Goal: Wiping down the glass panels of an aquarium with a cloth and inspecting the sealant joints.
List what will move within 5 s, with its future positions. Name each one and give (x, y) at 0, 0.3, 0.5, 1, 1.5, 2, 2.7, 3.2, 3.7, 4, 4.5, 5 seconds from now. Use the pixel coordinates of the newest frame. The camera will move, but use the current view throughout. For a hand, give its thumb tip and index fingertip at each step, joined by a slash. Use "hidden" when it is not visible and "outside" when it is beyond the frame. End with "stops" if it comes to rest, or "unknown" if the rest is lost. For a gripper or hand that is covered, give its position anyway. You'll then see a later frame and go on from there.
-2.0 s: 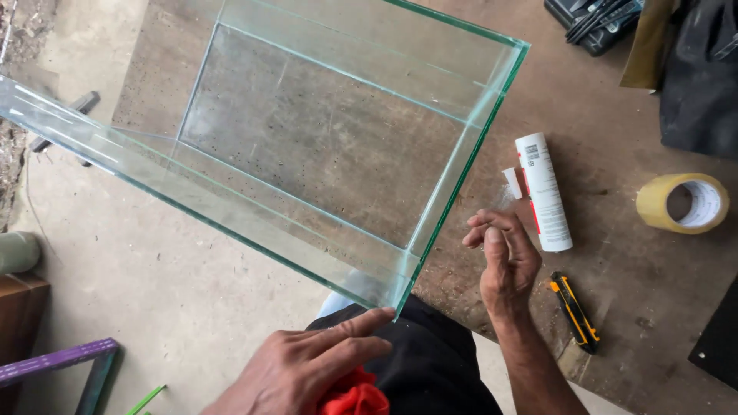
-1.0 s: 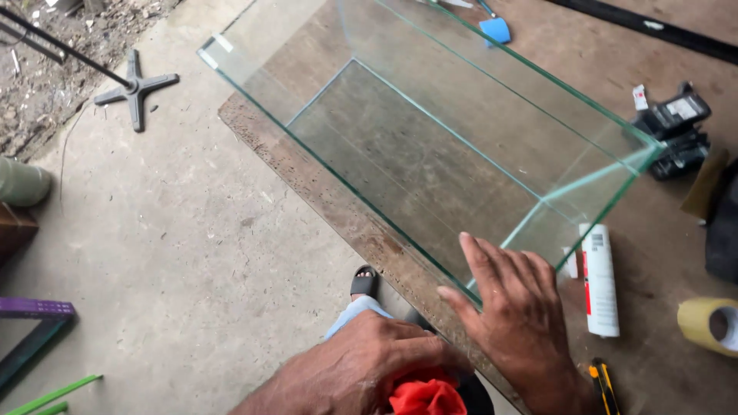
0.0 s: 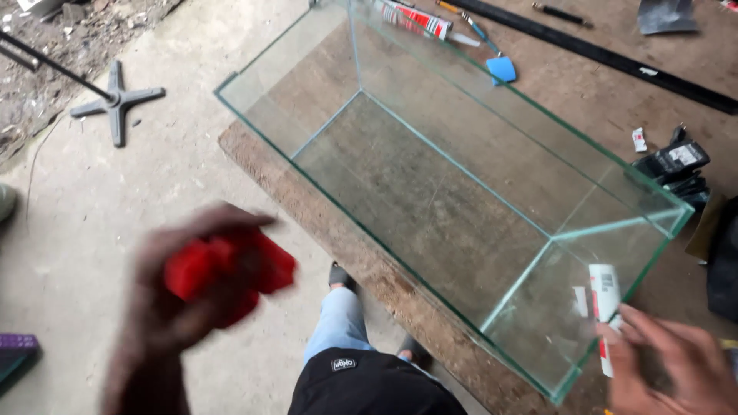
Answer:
red cloth: (228, 272) (155, 14) outside outside outside outside outside outside outside stops
left hand: (247, 294)/(269, 223) outside outside outside outside outside/(307, 1) outside outside outside outside outside outside

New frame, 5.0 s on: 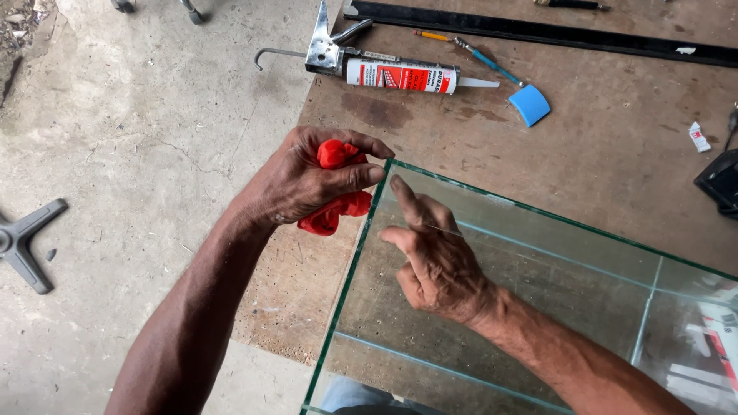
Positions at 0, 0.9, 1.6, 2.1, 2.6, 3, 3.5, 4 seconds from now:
red cloth: (336, 189) (336, 190) (296, 226) (222, 311) (390, 374) outside outside outside
left hand: (385, 182)/(389, 159) (383, 176)/(386, 162) (307, 185)/(324, 180) (244, 273)/(244, 254) (418, 380)/(430, 279) outside outside outside
right hand: (413, 257)/(381, 239) (412, 270)/(380, 265) (409, 291)/(357, 242) (449, 400)/(422, 380) outside outside outside outside

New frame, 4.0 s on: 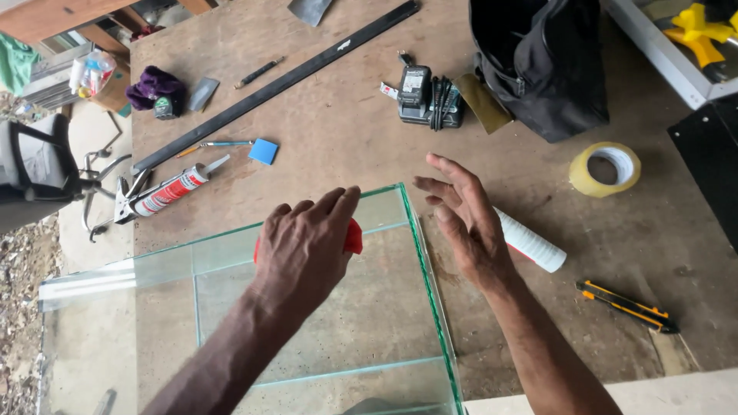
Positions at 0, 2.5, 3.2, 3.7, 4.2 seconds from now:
red cloth: (349, 237) outside outside outside (66, 389)
left hand: (340, 245)/(355, 195) outside outside outside/(40, 407) (77, 364)/(102, 371)
right hand: (440, 212)/(438, 159) (427, 406)/(435, 384) outside (59, 392)/(52, 400) outside/(54, 403)

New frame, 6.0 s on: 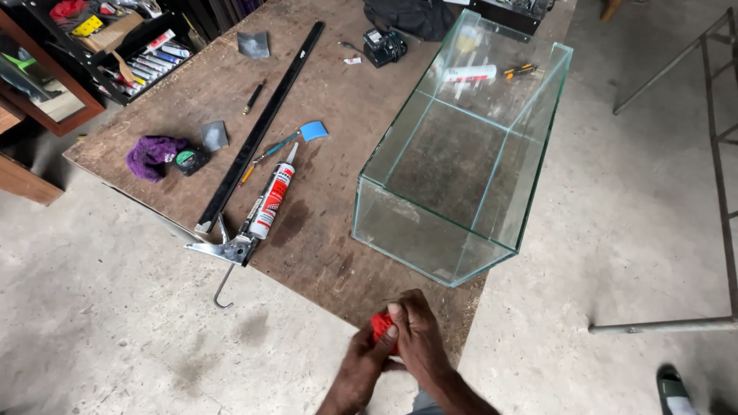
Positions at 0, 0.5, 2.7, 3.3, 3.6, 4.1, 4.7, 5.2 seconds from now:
red cloth: (384, 331) (426, 195) (506, 13) (550, 87) (521, 257) (536, 294) (402, 344) (422, 340)
left hand: (396, 328)/(407, 326) (403, 264)/(398, 237) unknown
right hand: (396, 306)/(387, 312) (437, 197)/(427, 173) (507, 12)/outside (551, 90)/(549, 75) (526, 237)/(507, 213) (536, 289)/(524, 263) (424, 394)/(407, 363) (428, 354)/(421, 324)

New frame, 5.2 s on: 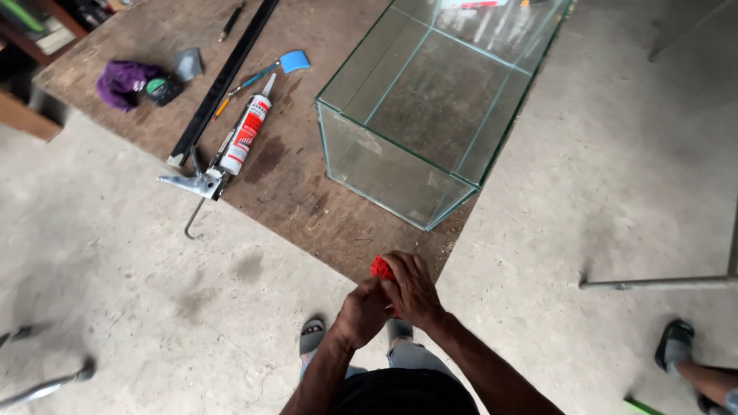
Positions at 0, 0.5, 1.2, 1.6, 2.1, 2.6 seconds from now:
red cloth: (382, 271) (432, 210) (343, 187) (372, 196) (371, 193) (344, 184)
left hand: (378, 279)/(392, 277) (322, 278)/(345, 279) (278, 280)/(297, 285) (264, 284)/(284, 288) (272, 277)/(290, 282) (281, 283)/(297, 290)
right hand: (383, 283)/(382, 256) (426, 223)/(443, 208) (345, 191)/(356, 177) (369, 200)/(379, 183) (362, 193)/(367, 181) (337, 187)/(339, 173)

